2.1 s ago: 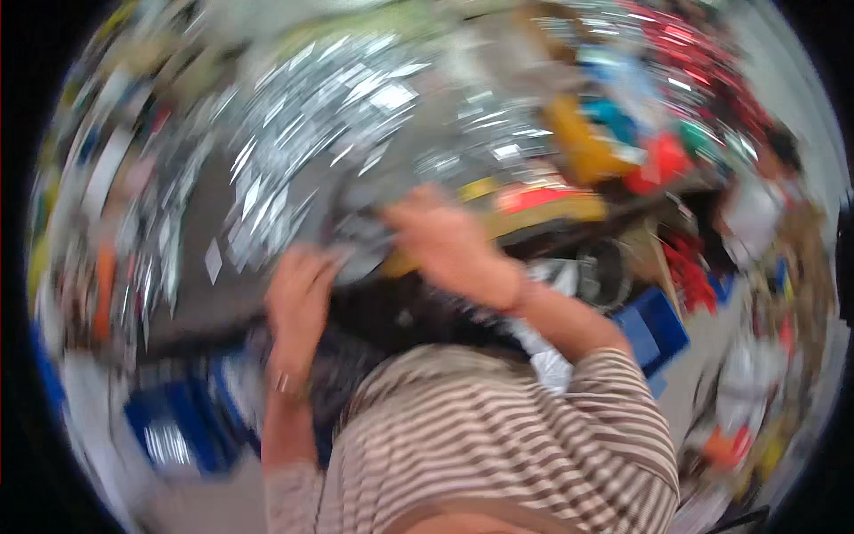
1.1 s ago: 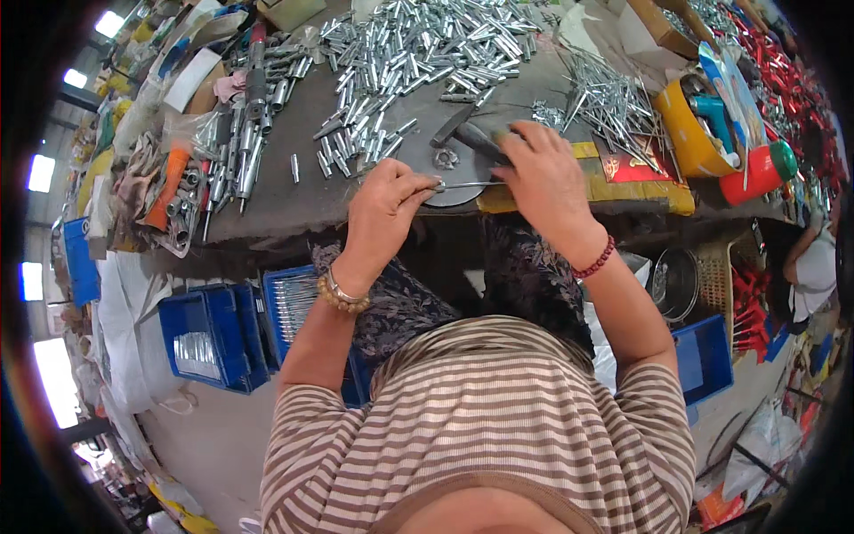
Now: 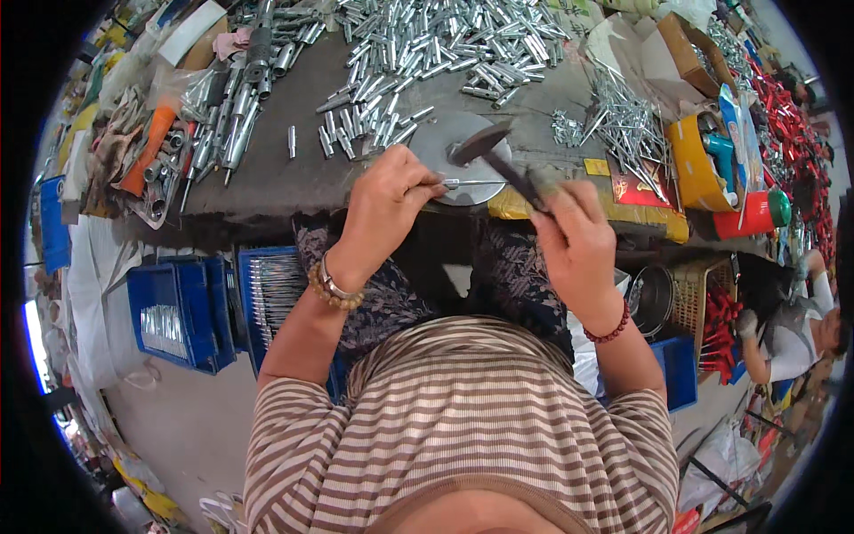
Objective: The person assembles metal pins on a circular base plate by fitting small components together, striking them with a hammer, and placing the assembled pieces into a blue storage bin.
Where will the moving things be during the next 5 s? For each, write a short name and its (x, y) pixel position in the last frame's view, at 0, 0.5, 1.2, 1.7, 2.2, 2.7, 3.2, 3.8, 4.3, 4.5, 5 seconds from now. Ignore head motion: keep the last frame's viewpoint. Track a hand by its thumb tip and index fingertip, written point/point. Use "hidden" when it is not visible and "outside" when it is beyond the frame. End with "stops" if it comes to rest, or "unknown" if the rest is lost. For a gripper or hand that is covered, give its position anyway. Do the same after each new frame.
hammer with dark handle: (507, 171) (496, 152) (508, 160) stops
metal pin with socket sleeve: (467, 182) (465, 183) (438, 214) (296, 317) hidden hidden hidden hidden hidden hidden hidden
white woven sack: (590, 340) (590, 340) (590, 340) (590, 340) (590, 340) (590, 340) (570, 326) (576, 316) (544, 311) stops
empty blue plastic bin: (674, 371) (674, 371) (674, 371) (674, 371) (674, 371) (674, 371) (674, 371) (674, 371) (674, 371) (675, 387) (663, 405)
left hand: (433, 190)/(433, 180) (431, 191)/(432, 181) (432, 211)/(412, 177) (288, 309)/(274, 306) (259, 334)/(250, 336) (411, 231)/(418, 231) (470, 231)/(468, 233) (475, 235)/(475, 238) (493, 225)/(489, 224) (485, 215)/(478, 222) (502, 210)/(491, 215)
right hand: (538, 212)/(534, 187) (524, 185)/(514, 161) (456, 266)/(457, 248) (450, 275)/(436, 247) (486, 277)/(482, 269) (501, 404)/(493, 415) (508, 381)/(508, 391) (546, 392)/(541, 398) (561, 384)/(556, 388) (625, 390)/(613, 387) (615, 408)/(611, 404)

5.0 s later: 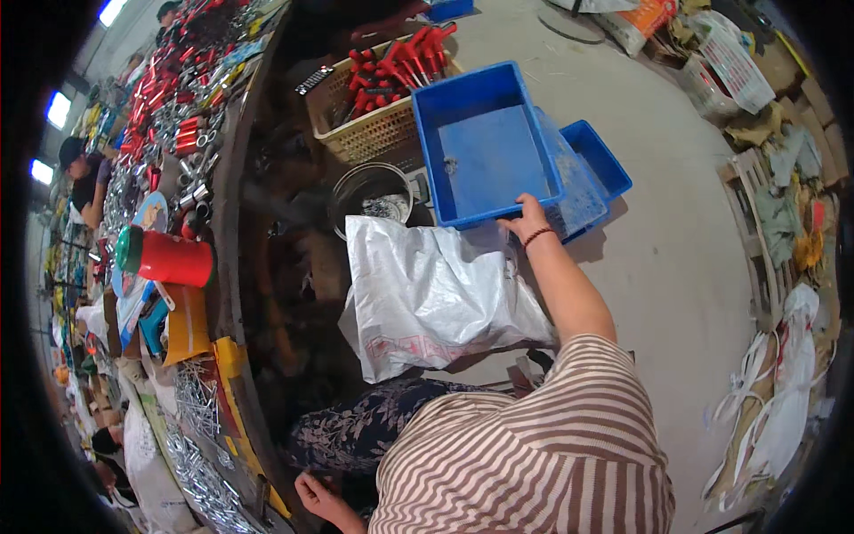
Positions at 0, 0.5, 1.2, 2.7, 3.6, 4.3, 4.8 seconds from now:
empty blue plastic bin: (484, 144) (634, 115) (616, 164) stops
left hand: (301, 475)/(311, 474) (295, 470)/(301, 469) (300, 460)/(306, 461) (438, 348)/(439, 338) (393, 344)/(392, 351) (402, 342)/(403, 348) (402, 338)/(406, 348)
right hand: (515, 194)/(514, 195) (657, 172)/(655, 173) (595, 230)/(595, 238) (476, 308)/(468, 282) (484, 278)/(498, 278) (476, 281)/(491, 292) (506, 248)/(517, 260)

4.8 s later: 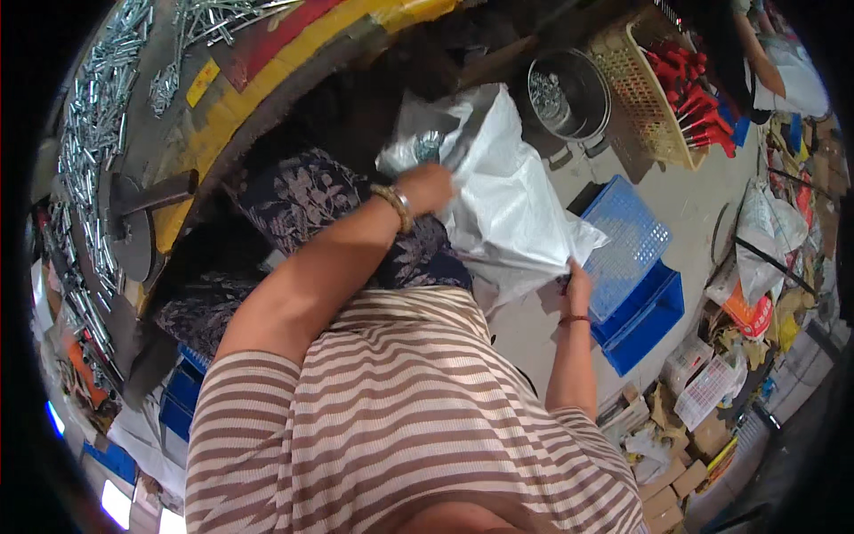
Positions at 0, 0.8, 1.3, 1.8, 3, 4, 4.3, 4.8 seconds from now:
white woven sack: (496, 194) (488, 180) (499, 186) (484, 187) (122, 410) stops
left hand: (454, 187)/(438, 191) (453, 151)/(442, 149) (482, 192)/(473, 184) (452, 236)/(461, 220) (129, 312)/(121, 309) (157, 233)/(157, 225) (153, 264)/(146, 254) (159, 253)/(151, 244)
right hand: (571, 252)/(563, 265) (498, 263)/(502, 268) (522, 293)/(527, 296) (482, 209)/(485, 201) (377, 161)/(397, 157) (233, 250)/(234, 242) (216, 277)/(211, 261) (216, 36)/outside

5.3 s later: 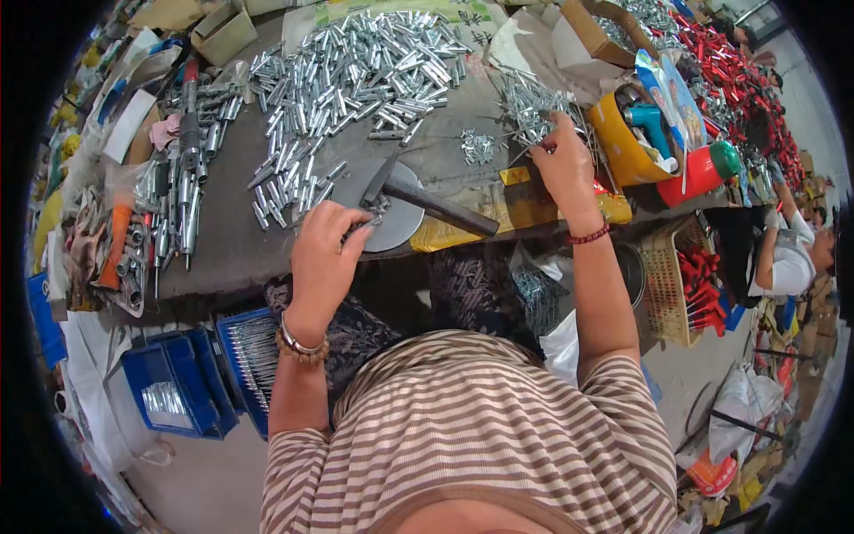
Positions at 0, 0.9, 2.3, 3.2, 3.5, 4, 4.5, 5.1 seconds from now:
right hand: (534, 146)/(549, 118) (421, 223)/(420, 217) (489, 169)/(489, 160) (416, 200)/(412, 185) (394, 211)/(388, 194) (394, 225)/(369, 185) stops

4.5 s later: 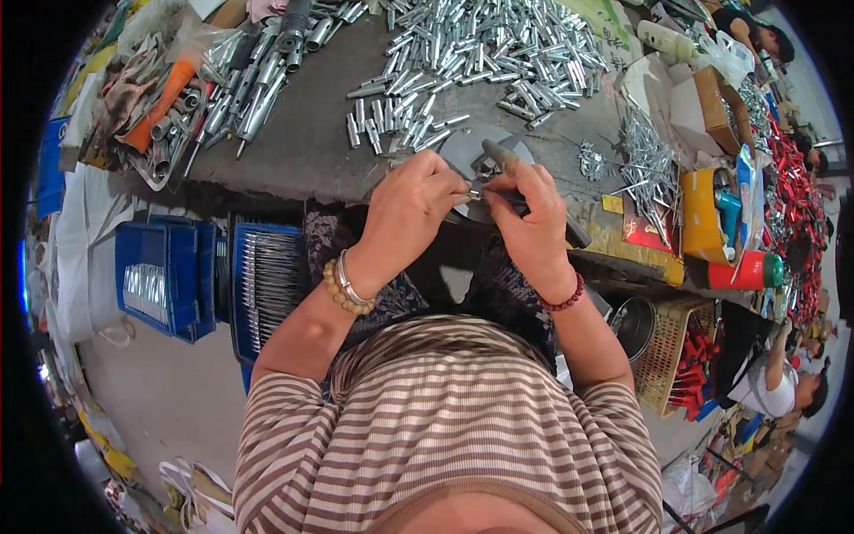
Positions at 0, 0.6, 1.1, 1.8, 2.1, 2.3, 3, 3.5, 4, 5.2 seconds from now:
hammer with dark handle: (518, 200) (518, 200) (529, 176) (525, 196) (513, 170) (525, 182) stops
metal socket sleeve: (471, 194) (470, 194) (471, 197) (469, 191) (467, 195) (469, 198) (448, 204) (264, 300) (259, 304) hidden
thin metal rod: hidden hidden (506, 210) (498, 202) (502, 204) (496, 213) (457, 250) (296, 312) hidden hidden
left hand: (460, 197)/(455, 193) (458, 197)/(457, 190) (457, 197)/(456, 192) (454, 196)/(454, 187) (454, 197)/(453, 190) (454, 199)/(456, 186) (447, 228)/(426, 190) (274, 300)/(262, 295) (263, 300)/(250, 302) (432, 166)/(433, 147)
right hand: (493, 198)/(489, 151) (493, 199)/(487, 151) (529, 193)/(531, 159) (545, 230)/(541, 217) (532, 205)/(532, 184) (517, 230)/(525, 218) (462, 276)/(459, 252) (443, 281)/(434, 258) (446, 282)/(437, 262) (625, 195)/(623, 189)

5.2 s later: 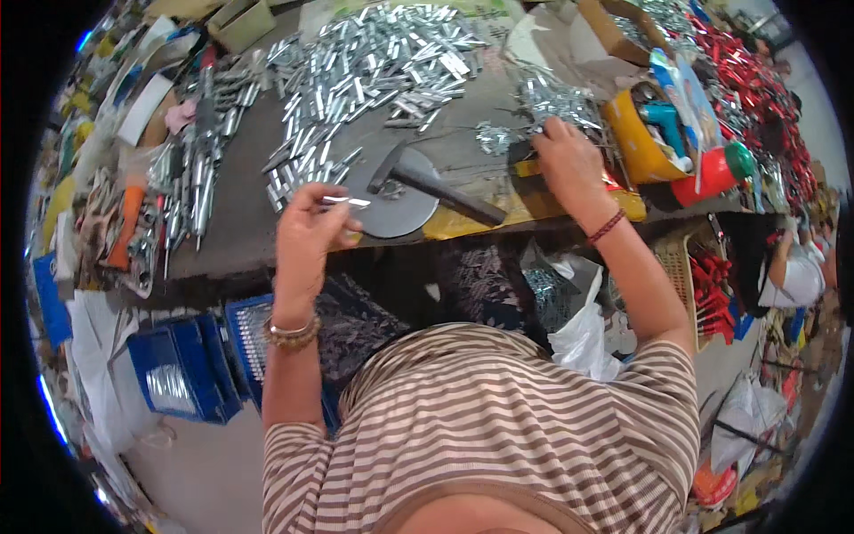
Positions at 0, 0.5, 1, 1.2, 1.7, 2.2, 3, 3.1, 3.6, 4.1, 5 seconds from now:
hammer with dark handle: (440, 190) (440, 190) (440, 190) (440, 190) (440, 190) (440, 190) (440, 190) (440, 190) (437, 187) (434, 185) (415, 185)
metal socket sleeve: (347, 202) (366, 218) (380, 217) (380, 217) (378, 223) (374, 222) (387, 214) stops
thin metal rod: hidden (422, 208) (401, 213) (401, 213) (406, 216) hidden hidden hidden hidden (418, 210) (415, 222)
left hand: (343, 204)/(340, 187) (366, 223)/(365, 212) (368, 224)/(367, 214) (368, 225)/(368, 213) (367, 230)/(367, 220) (369, 224)/(365, 217) (377, 223)/(371, 219) (377, 224)/(371, 219) (391, 220)/(384, 218) (376, 222)/(373, 217) (375, 227)/(375, 211)
right hand: (546, 153)/(542, 148) (431, 214)/(431, 198) (428, 215)/(428, 213) (430, 216)/(427, 213) (440, 203)/(436, 200) (499, 151)/(494, 145) (402, 206)/(398, 192) (401, 207)/(396, 195) (423, 200)/(415, 187) (460, 202)/(452, 175) (444, 226)/(442, 211)

